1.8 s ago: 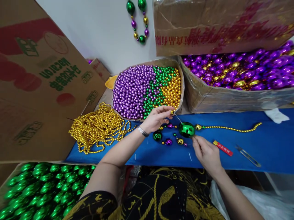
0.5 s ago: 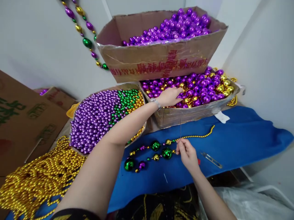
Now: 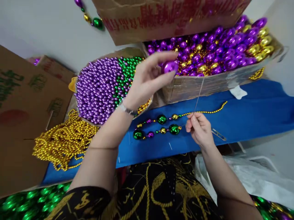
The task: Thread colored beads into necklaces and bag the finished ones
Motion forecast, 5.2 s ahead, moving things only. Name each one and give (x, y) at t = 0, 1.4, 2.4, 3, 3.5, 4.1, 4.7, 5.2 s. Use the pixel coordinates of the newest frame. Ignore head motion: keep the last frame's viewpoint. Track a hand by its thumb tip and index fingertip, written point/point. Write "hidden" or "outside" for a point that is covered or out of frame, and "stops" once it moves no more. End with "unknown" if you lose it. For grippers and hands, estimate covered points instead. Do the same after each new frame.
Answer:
long beading needle: (199, 95) (156, 115) (156, 109) (159, 111) (160, 111) (177, 101) (178, 100) (162, 109)
unfinished bead necklace: (162, 123) (154, 126) (157, 124) (157, 125) (158, 124) (163, 123) (162, 123) (158, 125)
purple oval bead: (170, 67) (156, 119) (166, 119) (169, 120) (170, 120) (187, 115) (187, 116) (172, 121)
small green bead: hidden hidden (144, 100) (147, 104) (150, 103) (182, 108) (182, 108) (167, 114)
gold oval bead: hidden hidden hidden hidden hidden hidden (171, 71) (152, 99)
left hand: (170, 71)/(176, 59) (148, 115)/(148, 107) (142, 100)/(147, 98) (146, 103)/(149, 98) (149, 103)/(151, 99) (183, 65)/(189, 62) (172, 69)/(175, 62) (150, 98)/(151, 92)
right hand: (192, 118)/(187, 118) (169, 129)/(165, 126) (171, 126)/(169, 124) (174, 127)/(172, 125) (175, 127)/(173, 125) (191, 121)/(187, 119) (190, 123)/(187, 121) (177, 129)/(175, 127)

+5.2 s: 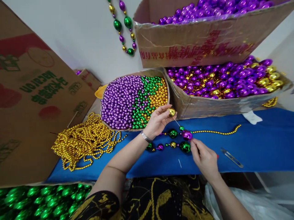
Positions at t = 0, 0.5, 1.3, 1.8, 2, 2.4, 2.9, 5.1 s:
long beading needle: (177, 123) (188, 137) (175, 125) (168, 118) (168, 120) (169, 123) (205, 136) (179, 134)
unfinished bead necklace: (172, 137) (172, 137) (172, 137) (171, 137) (172, 138) (173, 139) (182, 143) (159, 140)
purple oval bead: (187, 136) (184, 134) (188, 135) (183, 136) (183, 137) (185, 137) (198, 147) (161, 149)
small green bead: (181, 128) (179, 127) (187, 129) (178, 130) (179, 131) (180, 133) hidden (167, 149)
gold oval bead: (171, 112) (174, 120) (185, 123) (173, 124) (173, 125) (174, 127) (201, 144) (173, 149)
small purple bead: hidden hidden hidden (161, 113) (163, 116) (167, 120) hidden (178, 149)
left hand: (171, 111)/(171, 106) (177, 124)/(171, 111) (147, 105)/(148, 104) (160, 112)/(162, 111) (163, 114)/(165, 112) (167, 119)/(169, 115) (203, 134)/(202, 135) (67, 204)/(61, 202)
right hand: (192, 144)/(189, 141) (189, 143)/(185, 138) (187, 141)/(187, 139) (187, 143)/(186, 143) (188, 143)/(186, 143) (190, 144)/(188, 143) (208, 145)/(206, 139) (181, 151)/(179, 149)

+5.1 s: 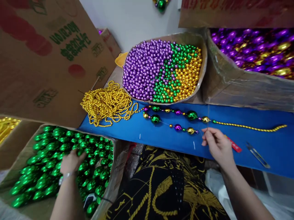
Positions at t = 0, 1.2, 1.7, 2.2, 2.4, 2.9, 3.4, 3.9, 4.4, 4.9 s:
long beading needle: (208, 116) (186, 121) (184, 124) (190, 128) (179, 114) (196, 110) (205, 110) (215, 134) (230, 111) (235, 110)
unfinished bead necklace: (181, 117) (184, 116) (184, 116) (186, 115) (187, 114) (189, 116) (194, 117) (189, 120) (200, 118) (202, 116)
large green oval bead: hidden (169, 111) (169, 111) (178, 119) (186, 123) (203, 125) (208, 125) (205, 128) (205, 132) (205, 132)
small gold bead: hidden hidden hidden hidden hidden hidden (196, 103) (207, 120) (212, 125) (217, 131)
left hand: (95, 146)/(91, 143) (167, 109)/(171, 103) (168, 108)/(173, 102) (183, 124)/(184, 110) (184, 119)/(187, 106) (195, 87)/(195, 88) (205, 97)/(207, 98) (215, 119)/(211, 117) outside/(275, 105) (261, 62)/(267, 58)
right hand: (206, 133)/(202, 131) (198, 140)/(196, 135) (201, 140)/(197, 135) (198, 136)/(194, 131) (199, 135)/(195, 131) (211, 134)/(208, 132) (219, 136)/(216, 132) (216, 137)/(212, 134) (235, 125)/(227, 120) (242, 127)/(236, 120)

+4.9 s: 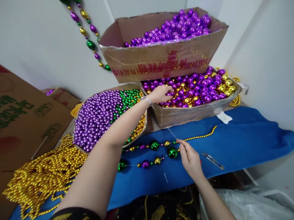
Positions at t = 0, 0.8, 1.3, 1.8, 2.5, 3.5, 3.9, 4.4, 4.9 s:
long beading needle: (173, 134) (159, 140) (157, 141) (159, 147) (153, 139) (151, 141) (163, 130) (173, 126) (154, 138)
unfinished bead necklace: (153, 149) (149, 151) (148, 152) (148, 153) (146, 152) (148, 152) (151, 151) (154, 149) (149, 153)
purple oval bead: (170, 94) (143, 131) (142, 132) (147, 141) (162, 146) (160, 148) (173, 144) (181, 141) (166, 148)
small green bead: hidden hidden hidden hidden hidden (139, 136) (166, 134) (177, 133) (160, 143)
gold oval bead: hidden hidden hidden hidden hidden hidden hidden (189, 94) (139, 134)
left hand: (171, 99)/(173, 96) (141, 130)/(146, 126) (139, 131)/(143, 127) (151, 147)/(151, 137) (128, 130)/(131, 130) (137, 136)/(142, 132) (158, 129)/(163, 116) (193, 98)/(191, 95) (140, 137)/(143, 127)
right hand: (181, 147)/(177, 142) (170, 153)/(167, 149) (170, 154)/(166, 150) (165, 155)/(162, 151) (166, 153)/(164, 151) (165, 155)/(163, 152) (175, 151)/(172, 151) (185, 149)/(182, 148) (172, 156)/(168, 152)

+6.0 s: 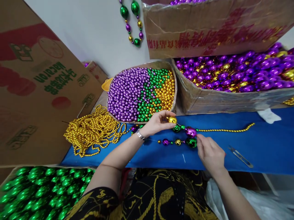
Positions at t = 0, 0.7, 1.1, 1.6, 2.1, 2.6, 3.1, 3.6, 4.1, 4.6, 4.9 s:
long beading needle: (180, 125) hidden hidden (170, 118) (173, 120) (189, 126) (213, 134) (214, 125) (215, 117) (243, 122) (253, 126)
unfinished bead necklace: (174, 133) (171, 133) (172, 131) (172, 132) (173, 132) (175, 136) (175, 136) (170, 133) (170, 130) (165, 129) (161, 131)
large green oval bead: (192, 142) (192, 142) (192, 142) (192, 142) (192, 142) (192, 142) (192, 142) (182, 139) (172, 135) (163, 131) (156, 132)
purple oval bead: (191, 133) (187, 137) (190, 135) (188, 136) (190, 136) (208, 143) (205, 143) (203, 144) (154, 135) stops
small green bead: (183, 128) hidden hidden (183, 130) (184, 130) (202, 139) (187, 139) (172, 140) (157, 140) stops
gold oval bead: (172, 120) (184, 128) (185, 125) (177, 125) (178, 125) (198, 134) (204, 138) (211, 142) (198, 136) (176, 140) (162, 142)
small purple bead: hidden hidden hidden (164, 109) (169, 116) (195, 130) (184, 135) (177, 138) (170, 140) stops
left hand: (176, 126)/(176, 116) (173, 121)/(175, 112) (147, 103)/(150, 103) (162, 108)/(163, 106) (169, 115)/(169, 113) (197, 131)/(195, 129) (217, 129)/(216, 131) (196, 144)/(197, 138) (178, 143)/(185, 138) (183, 144)/(182, 143) (158, 144)/(161, 136)
right hand: (197, 139)/(195, 135) (188, 139)/(186, 139) (192, 139)/(191, 138) (192, 141)/(191, 141) (196, 141)/(194, 142) (210, 143)/(210, 142) (208, 140)/(204, 134) (215, 136)/(214, 136) (213, 132)/(210, 133) (234, 133)/(230, 136) (245, 130)/(240, 131)

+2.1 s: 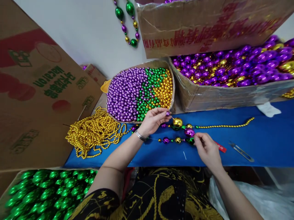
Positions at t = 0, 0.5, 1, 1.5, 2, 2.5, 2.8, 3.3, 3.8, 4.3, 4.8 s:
long beading needle: (172, 118) (188, 123) (212, 130) (213, 121) (214, 114) (242, 117) (251, 120) (210, 113) (174, 130) (170, 139) (170, 139)
unfinished bead necklace: (173, 130) (175, 134) (175, 133) (170, 131) (170, 128) (165, 128) (160, 129) (155, 133) (153, 134) (162, 130) (163, 130)
large green oval bead: (190, 140) (190, 140) (190, 140) (181, 136) (172, 133) (163, 130) (157, 131) (146, 133) stops
purple oval bead: (189, 133) (207, 139) (205, 140) (203, 140) (154, 134) stops
small green bead: (184, 128) (202, 135) (187, 137) (173, 138) (157, 139) stops
gold oval bead: (177, 123) (198, 131) (204, 135) (211, 138) (198, 133) (176, 138) (163, 140) stops
small purple bead: (168, 114) (195, 127) (184, 132) (177, 136) (171, 138) stops
large green oval bead: hidden hidden hidden hidden hidden hidden hidden hidden (63, 169) (149, 128) (152, 129)
left hand: (167, 113)/(168, 111) (196, 128)/(194, 125) (215, 125)/(214, 126) (196, 141)/(198, 135) (178, 141)/(185, 135) (184, 142)/(183, 140) (159, 143)/(161, 134) (102, 193)/(96, 200) (74, 165)/(63, 167) (144, 125)/(151, 123) (145, 125)/(156, 121)
right hand: (195, 138)/(194, 139) (210, 139)/(210, 138) (207, 136)/(203, 131) (214, 132)/(214, 132) (212, 128)/(210, 129) (233, 128)/(230, 131) (243, 124)/(239, 126) (205, 129)/(201, 130) (181, 143)/(177, 141) (182, 153)/(177, 149) (184, 153)/(178, 147)

